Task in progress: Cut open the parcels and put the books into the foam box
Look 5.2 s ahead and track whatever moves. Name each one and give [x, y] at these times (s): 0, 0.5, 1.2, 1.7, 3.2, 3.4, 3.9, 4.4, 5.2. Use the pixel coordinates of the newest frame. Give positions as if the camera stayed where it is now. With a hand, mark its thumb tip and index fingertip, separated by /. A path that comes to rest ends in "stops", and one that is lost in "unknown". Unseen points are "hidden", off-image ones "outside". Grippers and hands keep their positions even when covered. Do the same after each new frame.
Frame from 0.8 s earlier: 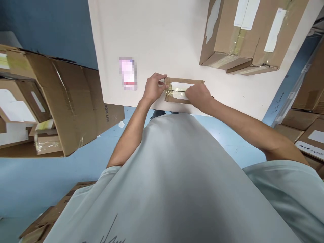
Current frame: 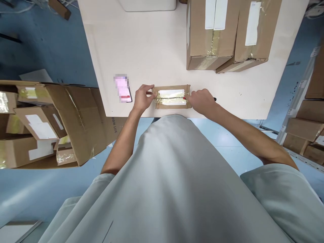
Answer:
red and black utility knife: [200, 99] [208, 101] [195, 105] [190, 100] [193, 115] [193, 115] [193, 113] [205, 105] [208, 101]
left hand: [157, 94]/[155, 85] [158, 94]/[156, 86] [186, 100]/[189, 91] [187, 98]/[188, 92] [184, 102]/[186, 104] [184, 102]/[185, 105] [183, 104]/[185, 105] [180, 110]/[183, 98] [166, 103]/[172, 103]
right hand: [189, 101]/[187, 99] [200, 104]/[198, 105] [197, 108]/[196, 101] [192, 101]/[192, 99] [195, 118]/[193, 119] [195, 118]/[193, 119] [195, 116]/[194, 115] [204, 104]/[200, 107] [182, 96]/[181, 89]

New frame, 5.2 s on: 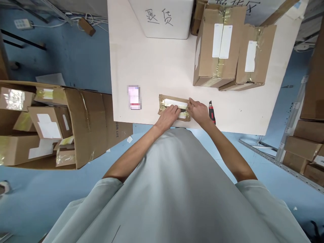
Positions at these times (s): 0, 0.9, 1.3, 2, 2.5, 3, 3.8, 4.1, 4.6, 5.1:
small taped cardboard parcel: [175, 108] [171, 99] [170, 105] [174, 106] [168, 107] [169, 104] [172, 101] [171, 103] [168, 95] [166, 89]
white foam wrapping sheet: hidden [180, 97] [174, 105] [178, 105] [172, 105] [171, 104] hidden hidden hidden hidden
left hand: [173, 113]/[178, 114] [159, 98]/[156, 99] [157, 99]/[158, 95] [158, 99]/[162, 99] [151, 105]/[153, 96] [162, 113]/[165, 91] [155, 107]/[154, 100] [159, 113]/[155, 106] [149, 96]/[148, 91] [139, 84]/[141, 79]
right hand: [188, 108]/[187, 102] [192, 104]/[193, 105] [184, 106]/[183, 101] [175, 85]/[180, 88] [188, 109]/[188, 105] [174, 114]/[176, 100] unknown

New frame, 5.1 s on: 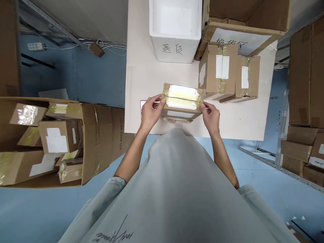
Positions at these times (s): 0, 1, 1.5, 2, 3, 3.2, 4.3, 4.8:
small taped cardboard parcel: [183, 103] [179, 106] [180, 75] [177, 87] stops
small peach book with a colorful cover: [172, 120] [172, 120] [172, 120] [172, 120] [168, 118] [172, 112] [188, 105] [184, 109]
left hand: [164, 99]/[163, 95] [165, 109]/[166, 104] [163, 94]/[165, 85] [160, 109]/[161, 105] [165, 116]/[164, 116] [167, 112]/[164, 114] [186, 116]/[182, 105] [180, 110]/[176, 107]
right hand: [202, 103]/[200, 102] [192, 109]/[192, 108] [193, 94]/[196, 89] unknown

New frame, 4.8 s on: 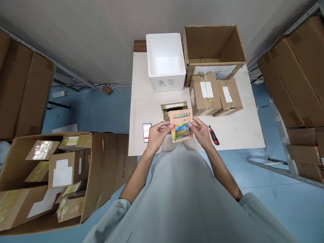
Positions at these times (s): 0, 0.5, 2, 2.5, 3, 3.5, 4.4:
small peach book with a colorful cover: [181, 126] [181, 120] [180, 119] [182, 123] [180, 121] [180, 120] [177, 116]
left hand: [175, 125]/[173, 124] [182, 124]/[179, 121] [174, 120]/[171, 115] [169, 120]/[170, 124] [169, 120]/[170, 119] [172, 114]/[169, 121] unknown
right hand: [189, 122]/[186, 117] [181, 126]/[180, 121] [187, 117]/[185, 114] [189, 118]/[189, 120] [189, 119]/[188, 114] [187, 115]/[189, 123] [180, 113]/[181, 108]

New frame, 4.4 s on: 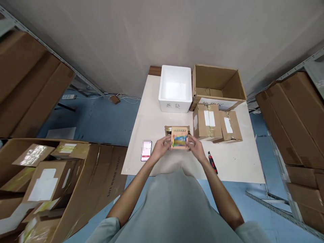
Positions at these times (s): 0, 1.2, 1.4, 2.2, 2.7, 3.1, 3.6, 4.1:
small taped cardboard parcel: [172, 130] [178, 130] [181, 135] [183, 148] [182, 148] [186, 148] [193, 149] [182, 147]
small peach book with a colorful cover: [179, 138] [177, 91] stops
white foam wrapping sheet: [176, 161] [176, 161] [176, 161] [171, 162] [157, 149] [177, 159] [180, 150] [205, 140]
right hand: [184, 141]/[185, 134] [188, 136]/[188, 135] [192, 144]/[191, 141] [198, 160]/[198, 157] [187, 154]/[190, 144] [183, 150]/[185, 147] [183, 160]/[183, 147] [207, 144]/[206, 139]

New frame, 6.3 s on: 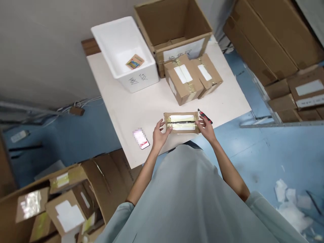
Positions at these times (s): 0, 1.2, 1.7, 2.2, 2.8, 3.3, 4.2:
small taped cardboard parcel: [182, 123] [227, 144] [227, 144] [227, 144] [227, 144] [227, 144] hidden
long cardboard parcel with white labels: [183, 79] [183, 79] [183, 79] [182, 80] [177, 96] [174, 102] [174, 115]
left hand: [171, 127]/[163, 118] [253, 140]/[254, 131] [204, 122]/[200, 117] [182, 108]/[175, 101] [164, 117]/[155, 111] [174, 125]/[167, 119] [164, 133]/[161, 130]
right hand: [196, 121]/[198, 116] [276, 150]/[270, 150] [222, 114]/[220, 110] [195, 86]/[198, 83] [185, 119]/[184, 111] [192, 88]/[190, 86] [194, 118]/[191, 116]

